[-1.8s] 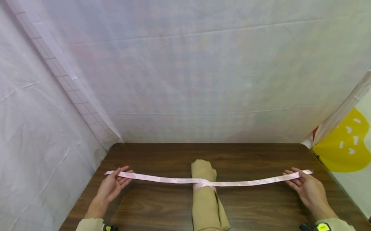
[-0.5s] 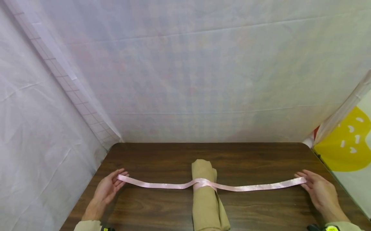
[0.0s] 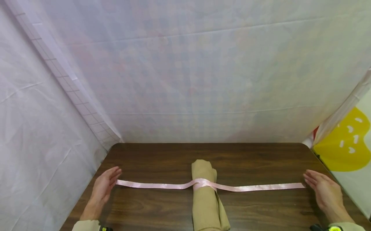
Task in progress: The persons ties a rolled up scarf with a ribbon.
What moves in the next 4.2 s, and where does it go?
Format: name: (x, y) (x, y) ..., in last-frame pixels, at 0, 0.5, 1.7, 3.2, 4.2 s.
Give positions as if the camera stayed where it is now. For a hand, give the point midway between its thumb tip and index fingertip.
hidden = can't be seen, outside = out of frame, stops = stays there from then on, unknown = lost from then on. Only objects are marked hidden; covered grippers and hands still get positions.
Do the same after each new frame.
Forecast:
left hand: (124, 166) (130, 163) (184, 168) (196, 183) (190, 187)
right hand: (311, 168) (306, 166) (244, 170) (222, 182) (228, 186)

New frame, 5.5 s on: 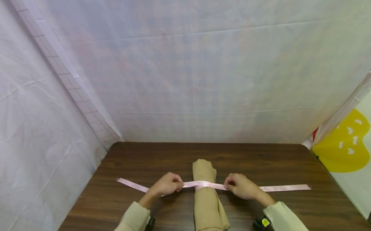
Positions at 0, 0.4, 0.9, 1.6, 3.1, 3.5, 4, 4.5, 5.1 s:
left hand: (189, 184) (189, 181) (189, 179) (191, 173) (200, 161) (206, 161) (209, 163) (206, 167) (210, 172)
right hand: (229, 185) (228, 185) (227, 181) (225, 173) (215, 166) (209, 168) stops

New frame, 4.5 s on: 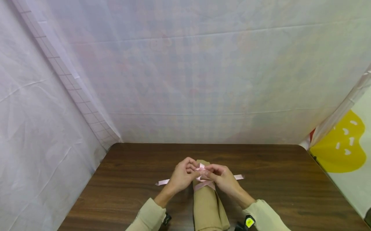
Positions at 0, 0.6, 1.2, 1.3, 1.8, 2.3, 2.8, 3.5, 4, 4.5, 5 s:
left hand: (205, 168) (209, 172) (207, 173) (207, 172) (208, 171) (208, 171) (209, 172) (209, 176) (209, 176) (208, 173) (206, 173)
right hand: (208, 170) (208, 168) (210, 170) (210, 171) (211, 174) (211, 174) (212, 177) (212, 172) (210, 169) (214, 166) (218, 165)

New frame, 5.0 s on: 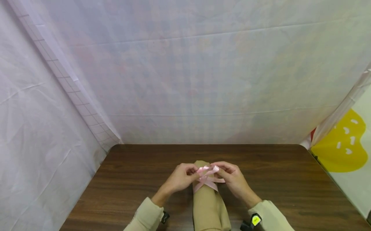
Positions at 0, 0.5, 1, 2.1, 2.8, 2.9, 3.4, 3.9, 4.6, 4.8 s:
left hand: (206, 173) (206, 174) (205, 175) (199, 175) (196, 173) (196, 173) (195, 173) (192, 172) (186, 173) (185, 174)
right hand: (218, 166) (222, 165) (223, 165) (226, 166) (232, 166) (233, 166) (234, 171) (235, 173) (239, 172) (240, 173)

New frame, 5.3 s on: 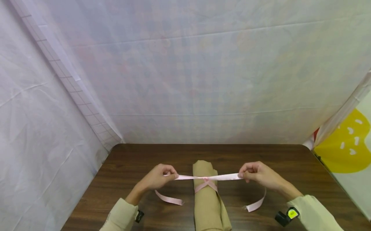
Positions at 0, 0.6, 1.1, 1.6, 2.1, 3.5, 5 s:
left hand: (183, 176) (181, 177) (180, 178) (178, 178) (176, 180) (172, 185) (143, 185)
right hand: (244, 175) (246, 176) (247, 178) (250, 180) (252, 182) (255, 186) (291, 183)

